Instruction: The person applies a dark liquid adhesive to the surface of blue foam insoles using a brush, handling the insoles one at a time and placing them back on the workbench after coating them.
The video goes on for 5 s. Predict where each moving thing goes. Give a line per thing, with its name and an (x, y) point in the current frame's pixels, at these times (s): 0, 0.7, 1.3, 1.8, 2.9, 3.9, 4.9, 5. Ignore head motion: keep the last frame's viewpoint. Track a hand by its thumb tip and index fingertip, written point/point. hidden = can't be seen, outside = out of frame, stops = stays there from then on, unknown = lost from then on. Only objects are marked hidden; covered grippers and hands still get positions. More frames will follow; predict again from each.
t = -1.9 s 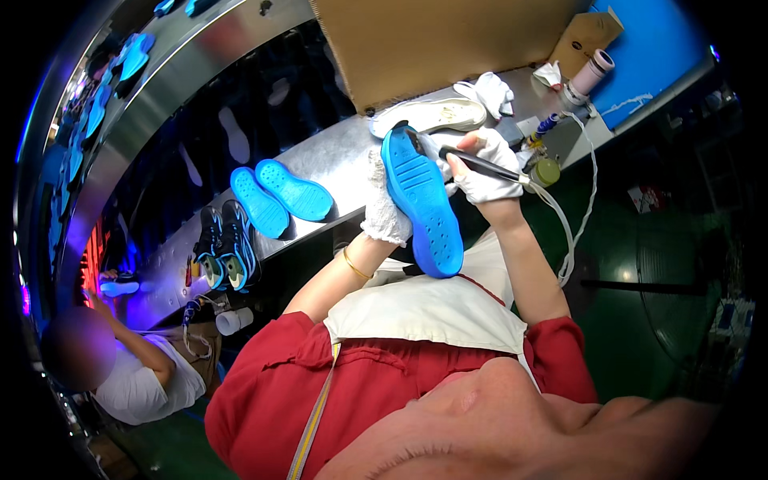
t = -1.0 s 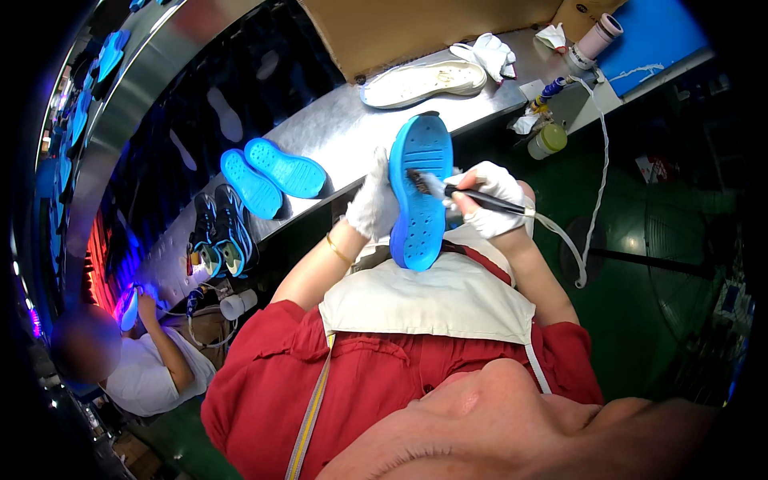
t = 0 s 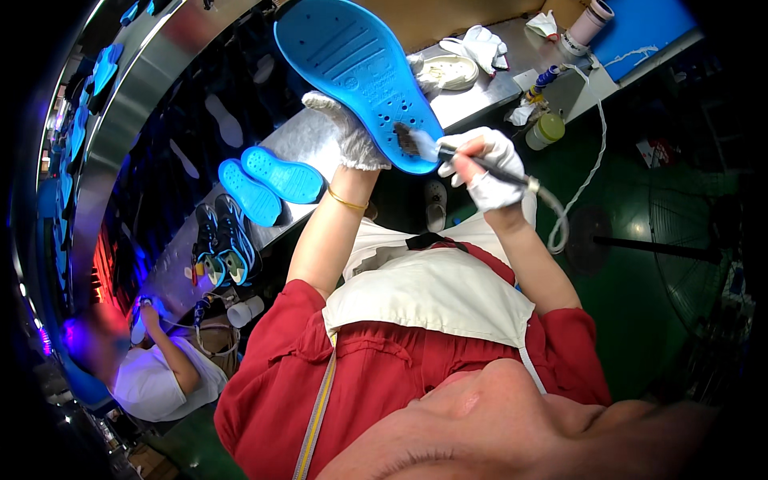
blue foam sole: (358, 82) (439, 84) (429, 102) (388, 101) (409, 111) (426, 74) (449, 76) (450, 79)
black-handled glue brush with feed hose: (468, 161) (477, 149) (487, 133) (510, 124) (449, 169) (493, 159) (480, 164) (484, 162)
left hand: (296, 106)/(391, 52) (394, 72)/(440, 70) (441, 56)/(447, 67) (361, 51)/(421, 70) (376, 93)/(426, 85) (371, 89)/(429, 63) (403, 50)/(461, 67) (405, 50)/(462, 67)
right hand: (454, 159)/(457, 152) (464, 165)/(469, 155) (473, 150)/(478, 145) (496, 129)/(502, 119) (442, 168)/(441, 151) (474, 156)/(479, 148) (466, 175)/(467, 167) (469, 176)/(470, 169)

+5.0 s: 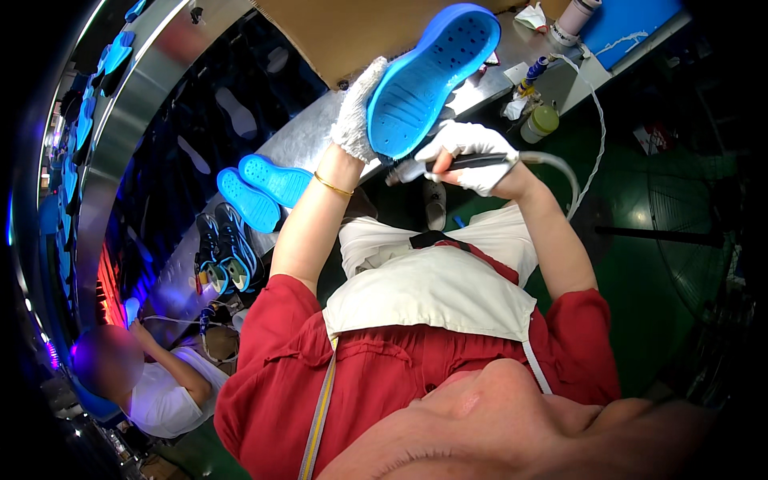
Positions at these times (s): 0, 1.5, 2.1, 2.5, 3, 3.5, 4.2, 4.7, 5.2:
blue foam sole: hidden outside outside hidden (159, 30) (367, 226) (409, 181) (415, 192) (392, 131)
black-handled glue brush with feed hose: (458, 163) (523, 128) (625, 155) (615, 146) (584, 145) (470, 181) (440, 172) (469, 201) (453, 196)
right hand: (444, 178)/(444, 171) (499, 122)/(501, 116) (588, 147)/(605, 143) (596, 150)/(606, 144) (555, 143)/(564, 132) (448, 181)/(458, 165) (423, 174)/(423, 155) (447, 203)/(451, 191) (442, 192)/(446, 189)

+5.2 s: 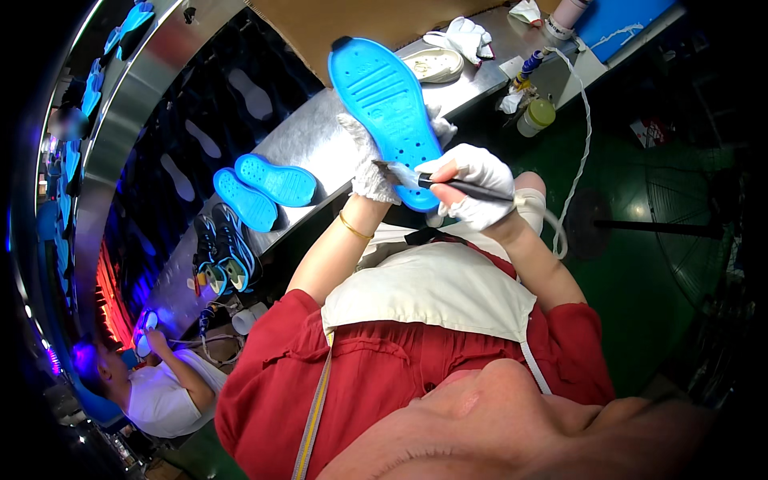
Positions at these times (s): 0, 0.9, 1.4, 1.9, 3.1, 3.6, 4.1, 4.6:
blue foam sole: (386, 122) (374, 82) (416, 97) (419, 105) (421, 135) (401, 114) (414, 91) (400, 77)
black-handled glue brush with feed hose: (449, 185) (451, 155) (455, 153) (485, 121) (455, 157) (453, 166) (473, 151) (458, 159)
left hand: (336, 120)/(422, 99) (309, 103)/(396, 61) (405, 64)/(416, 68) (421, 60)/(426, 64) (385, 103)/(433, 101) (357, 90)/(411, 79) (360, 97)/(418, 77) (345, 93)/(406, 69)
right hand: (437, 182)/(442, 178) (434, 165)/(442, 156) (437, 167)/(441, 158) (462, 140)/(468, 131) (445, 151)/(444, 134) (445, 170)/(443, 149) (453, 153)/(460, 143) (439, 161)/(440, 153)

